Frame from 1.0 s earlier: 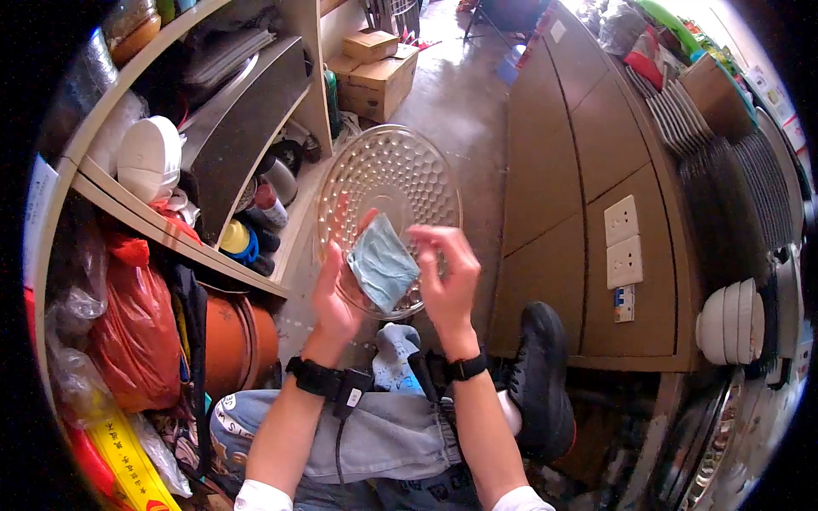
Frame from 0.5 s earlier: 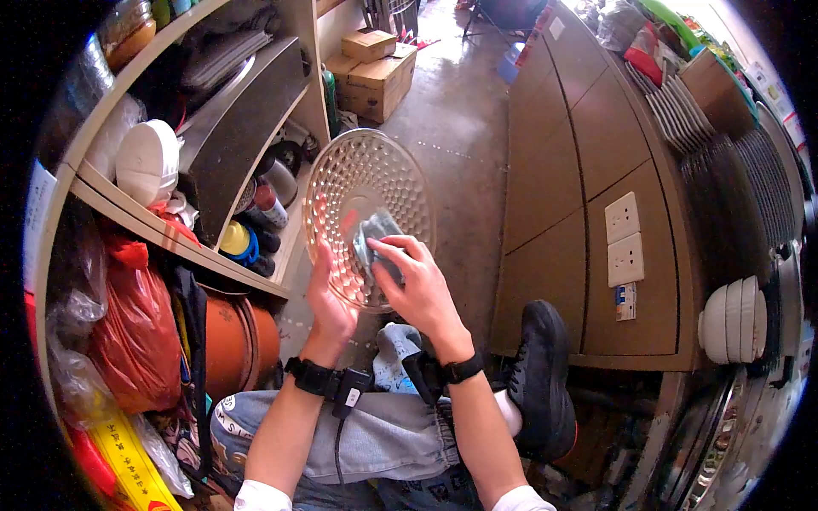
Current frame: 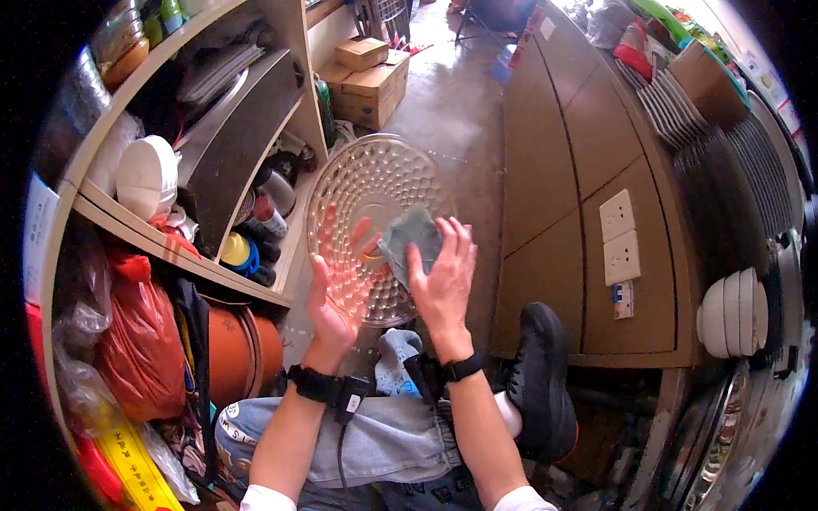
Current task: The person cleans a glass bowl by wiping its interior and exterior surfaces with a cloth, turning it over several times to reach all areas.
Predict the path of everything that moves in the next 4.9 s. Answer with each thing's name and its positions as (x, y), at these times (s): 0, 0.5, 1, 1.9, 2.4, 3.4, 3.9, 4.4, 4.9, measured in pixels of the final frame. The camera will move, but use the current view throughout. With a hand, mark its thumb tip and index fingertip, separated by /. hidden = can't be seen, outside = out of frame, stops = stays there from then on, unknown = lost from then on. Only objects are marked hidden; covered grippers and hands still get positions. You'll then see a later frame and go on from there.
clear dimpled glass bowl: (380, 230) (390, 235) (383, 228) (434, 235) (408, 247) (372, 236) (337, 208) (358, 212) (404, 234)
light blue cloth: (410, 243) (425, 252) (477, 231) (539, 245) (487, 226) (430, 228) (373, 249) (381, 241) (425, 231)
left hand: (313, 253)/(330, 207) (325, 259)/(345, 208) (294, 253)/(332, 201) (329, 239)/(355, 225) (358, 248)/(385, 251) (329, 241)/(355, 230) (319, 238)/(327, 214) (340, 241)/(348, 219) (395, 262)/(395, 241)
right hand: (396, 253)/(422, 222) (438, 238)/(456, 234) (488, 225)/(487, 230) (541, 248)/(532, 228) (488, 223)/(516, 197) (421, 235)/(433, 209) (359, 275)/(383, 221) (370, 270)/(370, 225) (421, 237)/(430, 203)

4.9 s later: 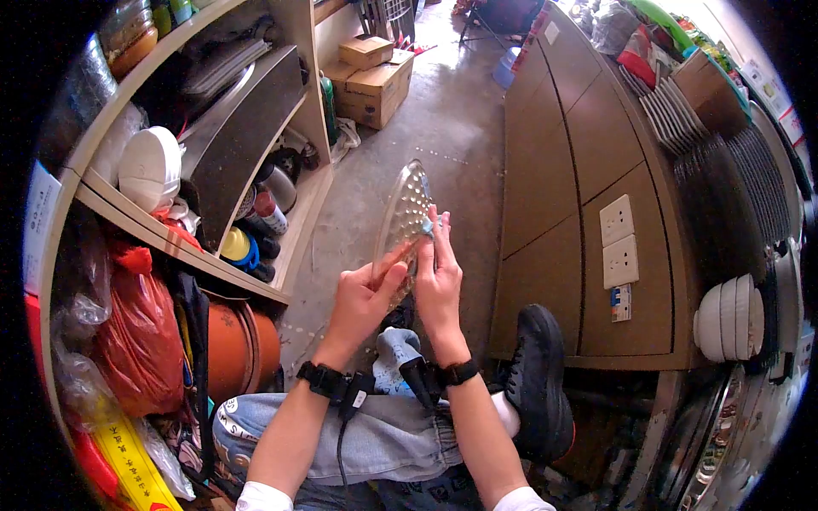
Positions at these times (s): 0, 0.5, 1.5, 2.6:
clear dimpled glass bowl: (408, 233) (409, 240) (399, 238) (363, 213)
light blue cloth: (428, 230) (453, 232) (446, 229) (406, 243)
left hand: (398, 260)/(399, 240) (395, 259)/(405, 247) (381, 252)/(398, 242) (337, 235)/(349, 214)
right hand: (425, 236)/(434, 203) (454, 230)/(446, 220) (453, 227)/(455, 202) (397, 239)/(411, 228)

